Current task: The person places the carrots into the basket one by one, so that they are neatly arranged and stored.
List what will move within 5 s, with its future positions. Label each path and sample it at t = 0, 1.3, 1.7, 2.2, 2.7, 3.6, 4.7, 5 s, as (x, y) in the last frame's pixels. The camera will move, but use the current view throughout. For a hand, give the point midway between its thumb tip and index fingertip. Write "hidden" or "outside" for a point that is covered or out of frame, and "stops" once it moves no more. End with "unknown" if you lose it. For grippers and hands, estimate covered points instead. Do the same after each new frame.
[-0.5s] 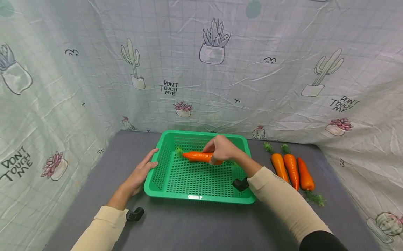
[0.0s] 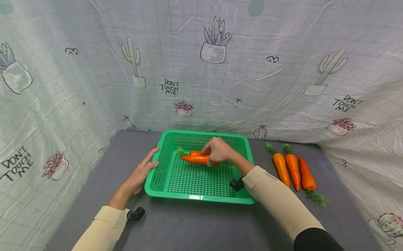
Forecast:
right hand: (203, 161) (202, 163) (202, 163) (201, 163) (203, 163) (215, 149) (243, 143) (249, 143)

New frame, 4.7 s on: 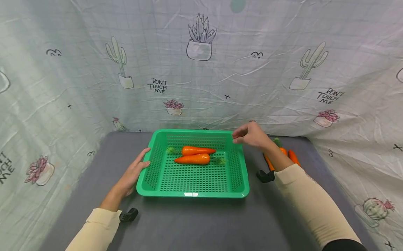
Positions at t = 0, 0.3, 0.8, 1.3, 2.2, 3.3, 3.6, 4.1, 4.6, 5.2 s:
right hand: (233, 139) (239, 139) (251, 141) (259, 145) (268, 150) (273, 158) (272, 159) (270, 160) (269, 158) (268, 155)

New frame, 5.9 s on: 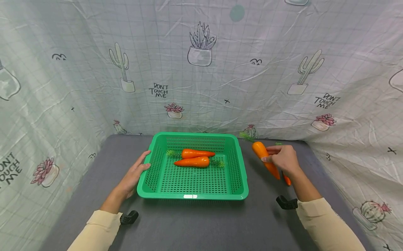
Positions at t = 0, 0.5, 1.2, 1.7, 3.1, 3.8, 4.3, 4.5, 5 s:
light orange toy carrot: (266, 158) (263, 156) (257, 155) (252, 155) (239, 154) (231, 154) (227, 155) (224, 155) (220, 156)
right hand: (263, 154) (260, 153) (254, 152) (248, 151) (235, 151) (227, 153) (222, 154) (220, 154) (215, 155)

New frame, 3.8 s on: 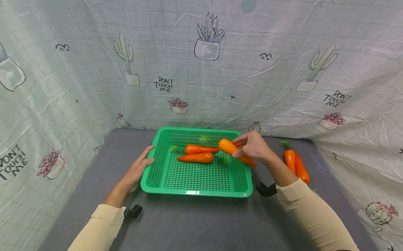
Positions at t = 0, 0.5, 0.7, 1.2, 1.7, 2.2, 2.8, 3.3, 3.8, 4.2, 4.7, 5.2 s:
light orange toy carrot: (236, 152) (232, 153) (229, 152) (225, 153) (220, 153) (216, 154) (210, 155) (207, 157) (204, 158) (202, 158) (202, 158) (199, 159)
right hand: (232, 150) (227, 151) (225, 151) (220, 152) (215, 153) (211, 153) (206, 155) (202, 156) (199, 157) (197, 157) (196, 157) (194, 159)

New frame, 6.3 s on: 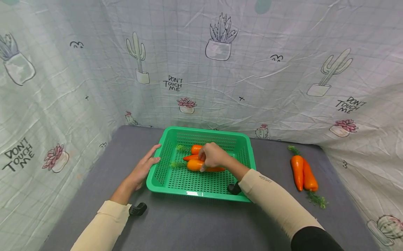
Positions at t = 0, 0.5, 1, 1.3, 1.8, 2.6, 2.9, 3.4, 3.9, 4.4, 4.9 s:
right hand: (198, 167) (200, 165) (206, 157) (213, 153) (223, 149) (240, 146) (246, 145) (257, 146) (266, 147) (274, 148) (283, 148)

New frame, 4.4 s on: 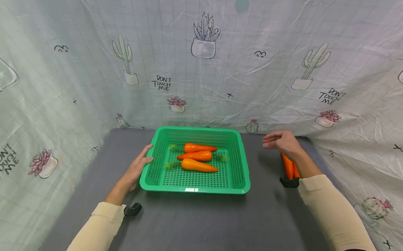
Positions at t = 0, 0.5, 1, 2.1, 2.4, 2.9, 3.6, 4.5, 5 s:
orange toy carrot: (288, 166) (288, 166) (288, 166) (285, 160) (282, 160) (279, 159) (273, 153) (264, 145) (257, 144)
right hand: (263, 142) (272, 142) (280, 144) (286, 153) (278, 155) (274, 153) (268, 147) (257, 142) (249, 142)

